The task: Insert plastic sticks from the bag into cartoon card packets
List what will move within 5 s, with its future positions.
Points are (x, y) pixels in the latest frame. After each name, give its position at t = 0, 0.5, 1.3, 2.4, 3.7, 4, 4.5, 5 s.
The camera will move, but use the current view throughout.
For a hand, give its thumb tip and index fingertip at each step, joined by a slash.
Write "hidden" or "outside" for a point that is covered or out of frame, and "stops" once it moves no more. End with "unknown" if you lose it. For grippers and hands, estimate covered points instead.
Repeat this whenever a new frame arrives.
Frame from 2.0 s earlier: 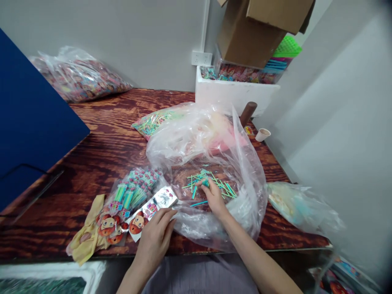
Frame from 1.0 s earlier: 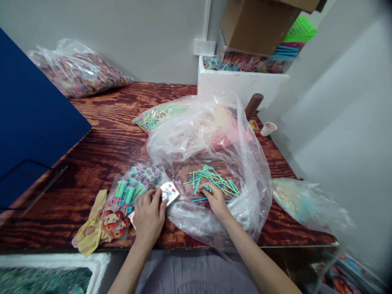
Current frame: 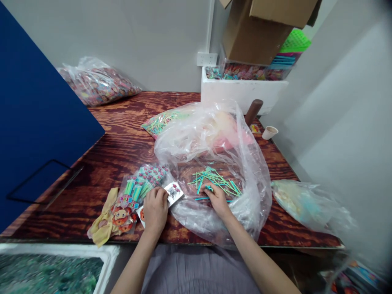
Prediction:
single cartoon packet: (161, 202) (157, 199) (160, 201) (163, 203) (167, 208) (164, 213) (125, 201) (134, 191)
small bunch of teal sticks: (209, 189) (209, 188) (209, 188) (209, 188) (171, 202) (170, 207) (127, 195) (134, 187)
bundle of filled cartoon packets: (135, 194) (135, 194) (135, 194) (135, 194) (135, 194) (135, 194) (135, 194) (143, 187)
left hand: (166, 193)/(167, 193) (161, 189)/(159, 185) (163, 194)/(162, 192) (161, 195)/(164, 194) (170, 199)/(172, 199) (169, 208)/(170, 201) (129, 196)/(129, 191) (135, 182)/(133, 178)
right hand: (204, 189)/(201, 190) (204, 189)/(201, 190) (203, 188)/(200, 189) (204, 189)/(202, 188) (177, 197)/(169, 198) (171, 202)/(162, 205) (172, 213)/(166, 218) (167, 219)/(160, 223)

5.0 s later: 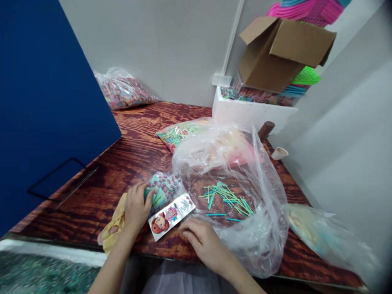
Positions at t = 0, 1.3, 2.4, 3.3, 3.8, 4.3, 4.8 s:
bundle of filled cartoon packets: (158, 195) (155, 197) (149, 199) (146, 200) (136, 195) (138, 193) (147, 196)
left hand: (152, 190)/(150, 184) (156, 212)/(150, 175) (152, 204)/(146, 188) (149, 205)/(144, 180) (138, 192)/(134, 182) (141, 204)/(133, 181) (148, 202)/(143, 184)
right hand: (185, 233)/(178, 236) (174, 179)/(175, 181) (166, 184)/(166, 187) (152, 171)/(152, 178) (144, 203)/(150, 179) (140, 203)/(144, 174) (147, 200)/(150, 187)

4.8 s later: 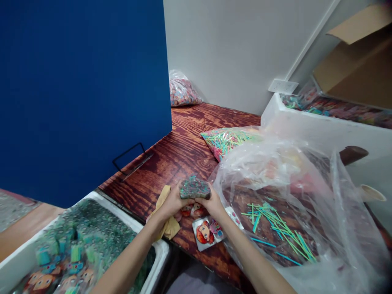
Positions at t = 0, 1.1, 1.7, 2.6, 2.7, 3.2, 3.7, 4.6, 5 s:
bundle of filled cartoon packets: (194, 194) (191, 191) (192, 192) (194, 191) (195, 191) outside outside hidden hidden
left hand: (196, 201)/(192, 181) (197, 198)/(193, 181) (195, 199)/(192, 181) (197, 196)/(193, 180) (198, 195)/(193, 179) outside/(141, 264) outside unknown
right hand: (195, 198)/(198, 186) (198, 193)/(196, 190) (200, 186)/(199, 184) (197, 198)/(200, 175) (196, 194)/(198, 176) outside/(154, 261) outside unknown

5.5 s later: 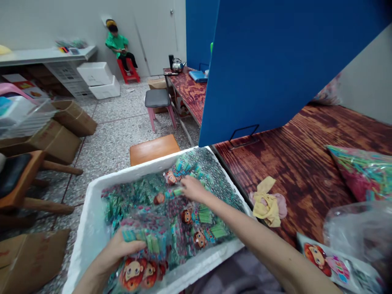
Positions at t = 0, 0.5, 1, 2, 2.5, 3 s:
bundle of filled cartoon packets: (145, 246) (169, 199) (163, 211) (182, 186) (188, 176) (186, 174)
left hand: (146, 240)/(152, 224) (172, 200)/(175, 189) (166, 210)/(171, 196) (185, 188)/(192, 176) (193, 183)/(194, 167) (185, 177)/(177, 165)
right hand: (186, 189)/(184, 187) (191, 179)/(189, 177) (187, 182)/(186, 182) (202, 167)/(196, 165) (202, 166)/(199, 161) (198, 186)/(192, 172)

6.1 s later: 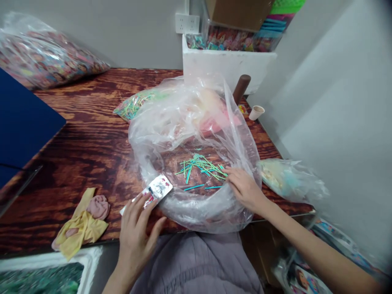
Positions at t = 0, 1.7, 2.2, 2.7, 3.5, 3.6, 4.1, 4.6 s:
stack of empty cartoon packets: (149, 194) (125, 198) (129, 199) (128, 199) (128, 200) (128, 200) (127, 201) (120, 203)
large clear plastic bag: (195, 153) (192, 134) (195, 158) (191, 152) (192, 154) stops
left hand: (162, 219)/(160, 200) (131, 197)/(121, 198) (134, 194)/(123, 197) (134, 194)/(124, 197) (134, 195)/(124, 197) (134, 195)/(124, 197) (132, 197)/(123, 200) (129, 200)/(125, 199)
right hand: (231, 182)/(224, 184) (224, 159)/(215, 160) (258, 182)/(257, 165) (242, 158)/(244, 153) (255, 171)/(261, 152) (247, 175)/(243, 154) (228, 194)/(215, 191) (212, 188)/(206, 190)

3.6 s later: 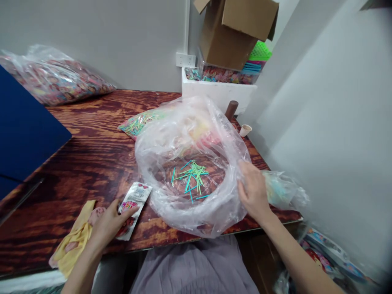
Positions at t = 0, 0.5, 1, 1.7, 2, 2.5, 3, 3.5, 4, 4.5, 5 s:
stack of empty cartoon packets: (132, 210) (132, 210) (127, 211) (131, 213) (125, 213) stops
single cartoon packet: hidden hidden hidden (130, 216) (127, 216) (153, 216) (169, 218) (156, 223) (155, 224) (151, 230) (153, 230)
left hand: (137, 205)/(127, 208) (135, 207)/(125, 212) (133, 210)/(128, 210) (126, 208)/(121, 207) (123, 206)/(122, 212) (152, 212)/(155, 212) (167, 209)/(167, 217) (156, 212)/(159, 213) (153, 214)/(155, 214) (148, 219)/(151, 218) (152, 218)/(154, 218)
right hand: (240, 183)/(235, 165) (225, 202)/(214, 200) (210, 197)/(205, 199) (208, 172)/(201, 170) (203, 176)/(199, 173) (170, 209)/(169, 216) (174, 207)/(178, 213) (203, 176)/(201, 177) (204, 165)/(205, 167) (201, 170)/(200, 172) (198, 180)/(206, 175)

